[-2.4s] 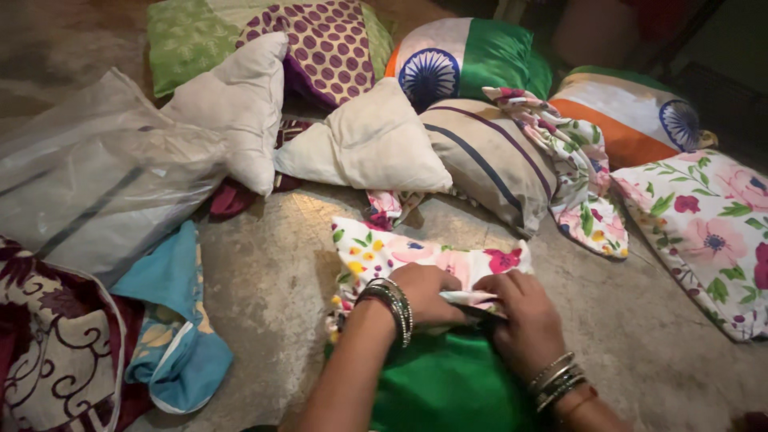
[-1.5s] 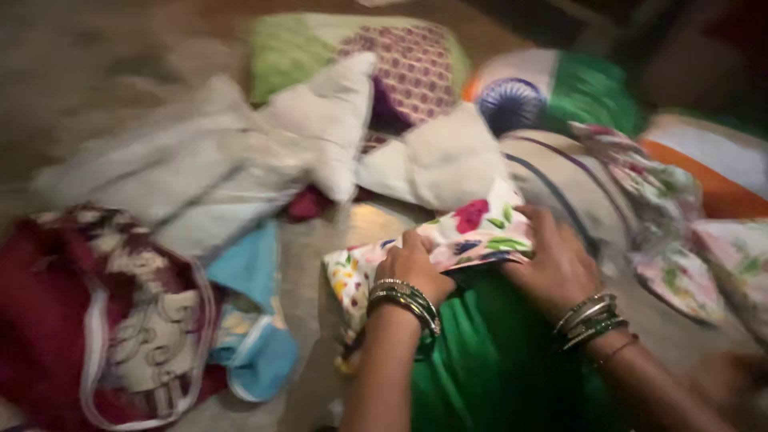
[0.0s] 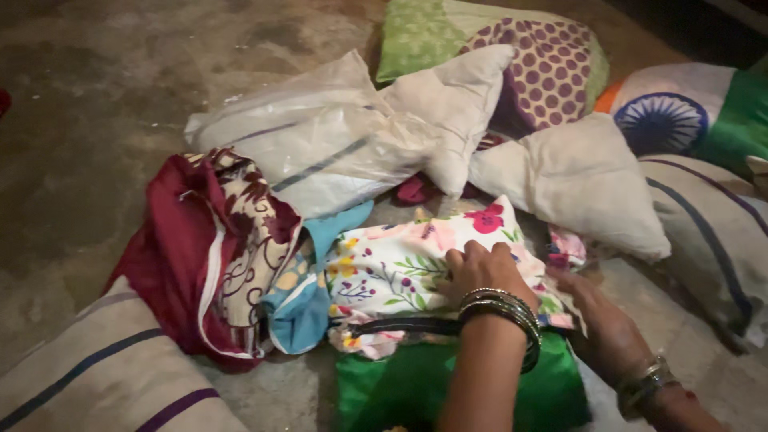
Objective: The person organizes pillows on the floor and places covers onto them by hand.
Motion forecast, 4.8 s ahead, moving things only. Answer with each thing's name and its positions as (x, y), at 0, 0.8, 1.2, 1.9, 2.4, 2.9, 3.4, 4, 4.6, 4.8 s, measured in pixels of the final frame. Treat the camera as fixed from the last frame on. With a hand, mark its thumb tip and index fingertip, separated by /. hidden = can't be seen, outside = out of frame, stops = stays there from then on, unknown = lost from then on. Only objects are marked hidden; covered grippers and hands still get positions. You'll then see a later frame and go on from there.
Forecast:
white floral pillow cover with black zipper: (434, 274) (432, 280) (448, 269) (568, 272) (582, 282) (642, 245) (644, 247) (643, 289) (643, 283) (623, 256)
green satin pillow: (432, 374) (418, 378) (470, 379) (604, 380) (589, 382) (648, 347) (656, 403) (723, 422) (726, 423) (621, 379)
left hand: (528, 295)/(502, 260) (509, 291)/(494, 261) (487, 280)/(407, 240) (574, 377)/(540, 268) (545, 334)/(493, 313) (626, 329)/(623, 293) (611, 351)/(611, 304) (561, 323)/(551, 297) (566, 317)/(565, 308) (584, 316)/(571, 317)
right hand: (565, 325)/(554, 272) (508, 390)/(521, 296) (507, 355)/(516, 294) (651, 354)/(671, 308) (577, 326)/(589, 289) (706, 325)/(715, 303) (592, 297)/(603, 266) (607, 376)/(602, 348) (622, 335)/(611, 302) (605, 260)/(611, 242)

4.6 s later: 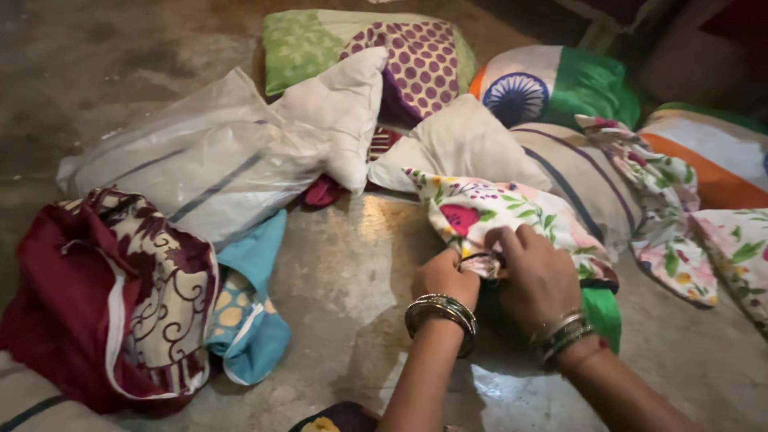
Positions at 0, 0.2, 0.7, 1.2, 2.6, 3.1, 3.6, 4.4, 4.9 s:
white floral pillow cover with black zipper: (514, 222) (494, 204) (485, 226) (492, 238) (483, 252) (482, 242) (482, 239) (496, 278) (499, 270)
green satin pillow: (588, 314) (513, 304) (493, 318) (479, 328) (530, 349) (545, 339) (552, 306) hidden hidden
left hand: (467, 266)/(467, 260) (477, 260)/(470, 265) (443, 281)/(407, 268) (442, 276)/(452, 271) (496, 340)/(513, 337) (514, 327)/(544, 282) (530, 312)/(535, 248) (447, 341)/(405, 294) (493, 295)/(408, 265)
right hand: (505, 267)/(490, 242) (482, 210)/(482, 194) (478, 291)/(477, 261) (504, 331)/(504, 315) (569, 321)/(578, 307) (584, 311)/(582, 302) (603, 301)/(594, 303) (591, 376)/(588, 373) (580, 288)/(570, 293)

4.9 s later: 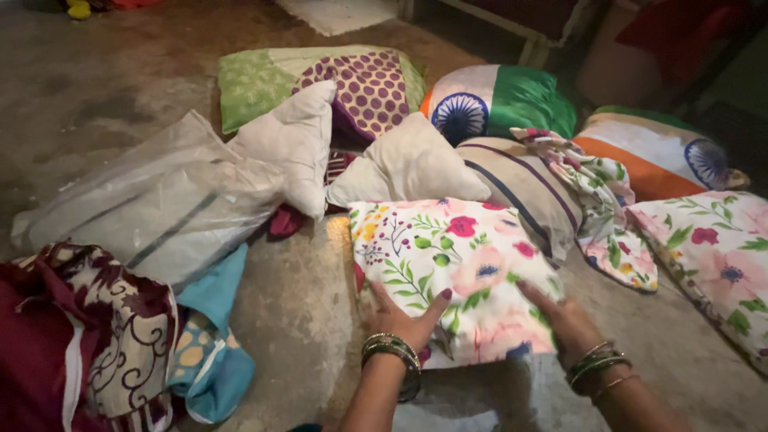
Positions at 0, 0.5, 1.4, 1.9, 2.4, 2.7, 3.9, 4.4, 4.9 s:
white floral pillow cover with black zipper: (451, 278) (518, 265) (502, 288) (481, 294) (479, 282) (477, 290) (487, 291) (480, 278) (477, 278)
green satin pillow: hidden hidden hidden hidden hidden hidden hidden (450, 371) (443, 357)
left hand: (446, 302)/(369, 283) (393, 275)/(420, 269) (475, 410)/(447, 383) (417, 266)/(397, 248) (394, 255)/(382, 242) (388, 255)/(380, 245) (403, 391)/(384, 354) (411, 352)/(411, 347) (419, 341)/(423, 343)
right hand: (523, 287)/(520, 293) (444, 344)/(447, 334) (513, 377)/(503, 363) (476, 263)/(475, 245) (451, 239)/(450, 213) (495, 223)/(511, 197) (516, 414)/(521, 371) (448, 394)/(463, 349) (464, 333)/(460, 324)

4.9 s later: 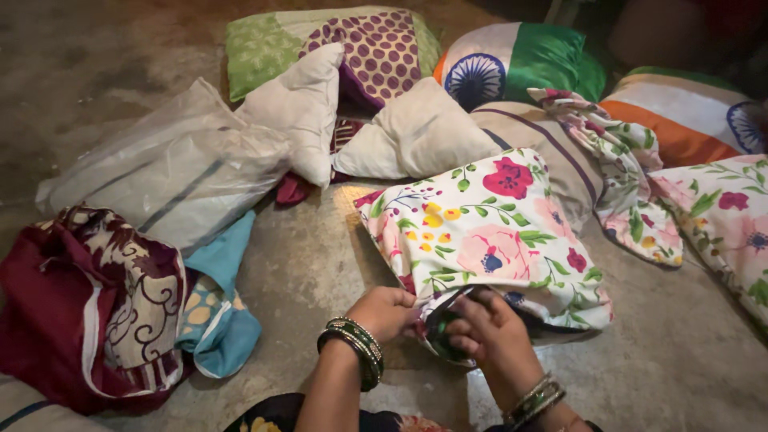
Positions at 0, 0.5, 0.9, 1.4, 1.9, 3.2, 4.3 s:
white floral pillow cover with black zipper: (482, 250) (475, 251) (472, 256) (502, 279) (496, 278) (494, 279) (501, 279)
left hand: (420, 312)/(424, 315) (454, 281)/(449, 267) (547, 381)/(560, 362) (566, 384)/(581, 370) (609, 379)/(586, 363) (582, 356)/(573, 363) (625, 368)/(605, 356)
right hand: (465, 305)/(462, 296) (579, 325)/(599, 290) (616, 324)/(611, 310) (641, 375)/(631, 367) (639, 369)/(621, 357) (612, 373)/(606, 367) (608, 361)/(598, 363)

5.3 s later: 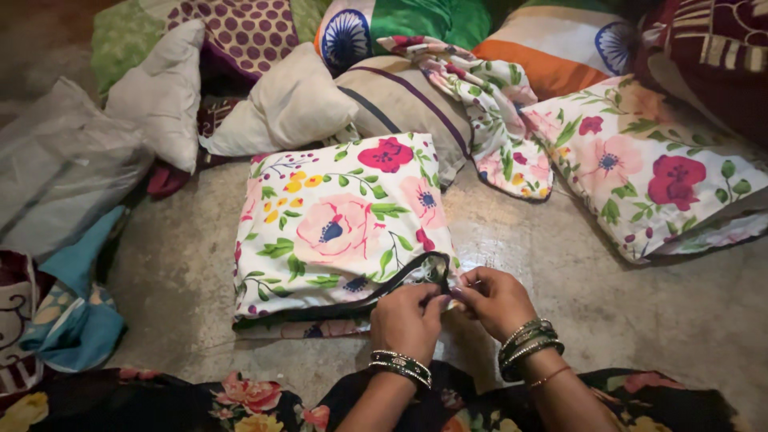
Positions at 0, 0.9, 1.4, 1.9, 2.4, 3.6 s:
white floral pillow cover with black zipper: (341, 230) (340, 229) (340, 233) (346, 232) (385, 224) (412, 238)
green satin pillow: hidden hidden hidden hidden (354, 323) (401, 347)
left hand: (445, 297)/(435, 289) (448, 287)/(433, 276) (430, 301)/(415, 290) (419, 286)/(401, 288) (459, 252)/(437, 253) (492, 282)/(476, 293)
right hand: (459, 288)/(459, 290) (458, 282)/(454, 280) (456, 281)/(457, 282) (491, 257)/(494, 253) (570, 207)/(587, 205) (527, 231)/(538, 233)

